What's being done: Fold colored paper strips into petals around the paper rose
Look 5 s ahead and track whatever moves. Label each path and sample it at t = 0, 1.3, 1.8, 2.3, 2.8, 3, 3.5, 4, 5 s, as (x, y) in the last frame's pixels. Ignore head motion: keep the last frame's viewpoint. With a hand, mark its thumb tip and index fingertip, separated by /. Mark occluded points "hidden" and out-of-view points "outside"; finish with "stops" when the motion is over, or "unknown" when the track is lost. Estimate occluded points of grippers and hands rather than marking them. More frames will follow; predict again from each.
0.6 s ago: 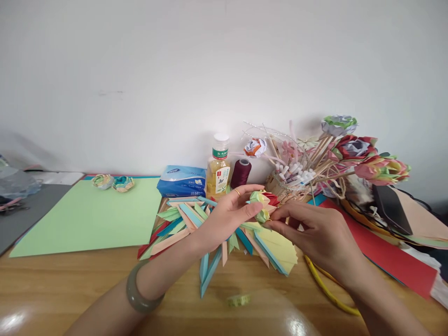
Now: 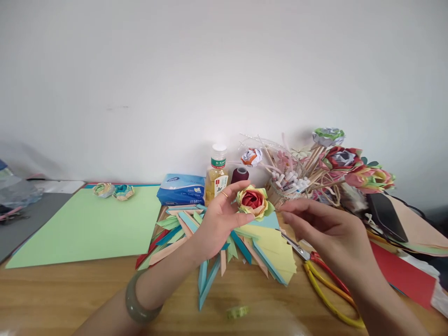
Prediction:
green, peach and red paper rose: (254, 202) (257, 210) (260, 211) (265, 210) (261, 208) (264, 213) (261, 218) (257, 218) (259, 227)
left hand: (258, 214)/(251, 183) (262, 224)/(259, 190) (259, 220)/(254, 188) (269, 237)/(261, 191) (264, 232)/(259, 184) (258, 229)/(257, 187) (264, 228)/(267, 200) (269, 234)/(266, 200) (252, 206)/(266, 199)
right hand: (280, 214)/(276, 216) (274, 221)/(282, 227) (282, 220)/(280, 223) (284, 221)/(276, 228) (295, 211)/(289, 202) (286, 214)/(280, 199) (278, 215)/(271, 210) (280, 214)/(273, 215) (279, 219)/(272, 223)

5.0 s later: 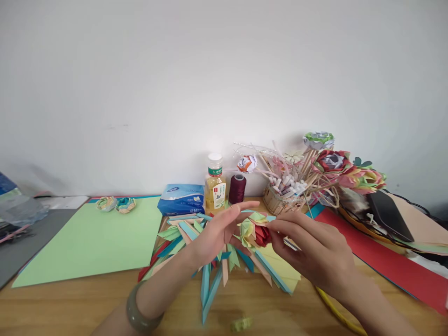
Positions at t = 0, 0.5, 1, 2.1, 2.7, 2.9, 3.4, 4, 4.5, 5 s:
green, peach and red paper rose: (255, 233) (249, 216) (252, 214) outside (256, 239) (245, 251) (252, 277) (249, 269) stops
left hand: (246, 213)/(262, 205) (247, 210)/(256, 197) (249, 227)/(265, 205) outside (259, 258)/(257, 221) (254, 272)/(247, 227) (235, 251)/(260, 262) (251, 287)/(249, 249) (252, 286)/(248, 243) (254, 291)/(250, 252)
right hand: (273, 225)/(267, 228) (267, 224)/(262, 232) (267, 226)/(263, 233) (284, 201)/(282, 201) (270, 213)/(264, 203) (254, 270)/(248, 229) (259, 290)/(255, 270) (261, 275)/(260, 279) (267, 281)/(263, 288) (263, 281)/(261, 291)

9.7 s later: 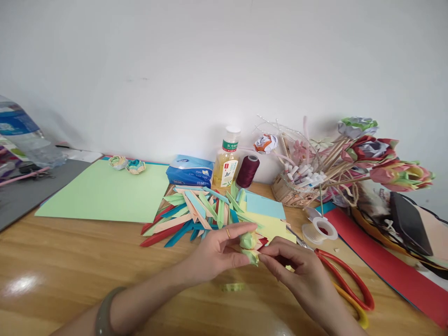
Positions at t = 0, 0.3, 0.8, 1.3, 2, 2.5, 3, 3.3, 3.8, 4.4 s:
green, peach and red paper rose: (253, 247) (253, 248) (251, 244) (252, 246) (252, 247) (245, 250) (248, 243) (246, 244) (254, 261) (249, 247)
left hand: (255, 261)/(259, 226) (256, 261)/(259, 228) (254, 258)/(258, 224) (254, 260)/(257, 225) (253, 268)/(258, 225) (250, 240)/(251, 240) (254, 263)/(252, 229) (252, 263)/(250, 225) (246, 259)/(258, 230) (255, 261)/(259, 230)
right hand: (258, 252)/(255, 266) (255, 253)/(256, 267) (257, 253)/(252, 261) (257, 251)/(255, 266) (255, 256)/(255, 264) (266, 264)/(250, 262) (262, 251)/(262, 253) (262, 253)/(259, 253) (268, 250)/(262, 260) (263, 251)/(259, 260)

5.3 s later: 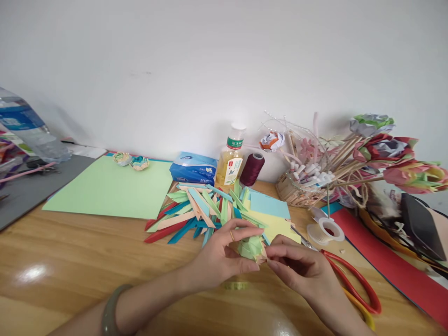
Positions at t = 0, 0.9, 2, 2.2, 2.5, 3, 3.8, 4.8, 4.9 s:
left hand: (261, 271)/(265, 233) (260, 265)/(257, 222) (261, 268)/(257, 227) (261, 271)/(257, 228) (263, 281)/(259, 230) (263, 278)/(259, 227) (262, 274)/(257, 227) (260, 261)/(256, 227) (260, 261)/(256, 227)
right hand: (264, 258)/(255, 258) (273, 258)/(266, 257) (266, 256)/(262, 270) (265, 256)/(261, 266) (263, 260)/(261, 270) (265, 262)/(258, 270) (265, 260)/(252, 264) stops

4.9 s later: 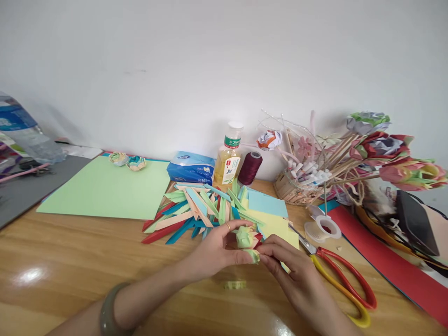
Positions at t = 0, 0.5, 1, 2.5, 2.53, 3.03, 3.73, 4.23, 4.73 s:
left hand: (258, 260)/(254, 226) (257, 258)/(254, 224) (258, 264)/(255, 226) (254, 249)/(252, 222) (253, 249)/(251, 221) (250, 255)/(246, 226) (250, 266)/(244, 226) (255, 266)/(249, 233) (259, 271)/(247, 236)
right hand: (260, 254)/(252, 262) (261, 252)/(252, 257) (260, 255)/(254, 262) (263, 260)/(253, 254) (263, 260)/(253, 253) (260, 248)/(259, 259) (265, 253)/(266, 259) (274, 257)/(260, 252) (269, 256)/(264, 256)

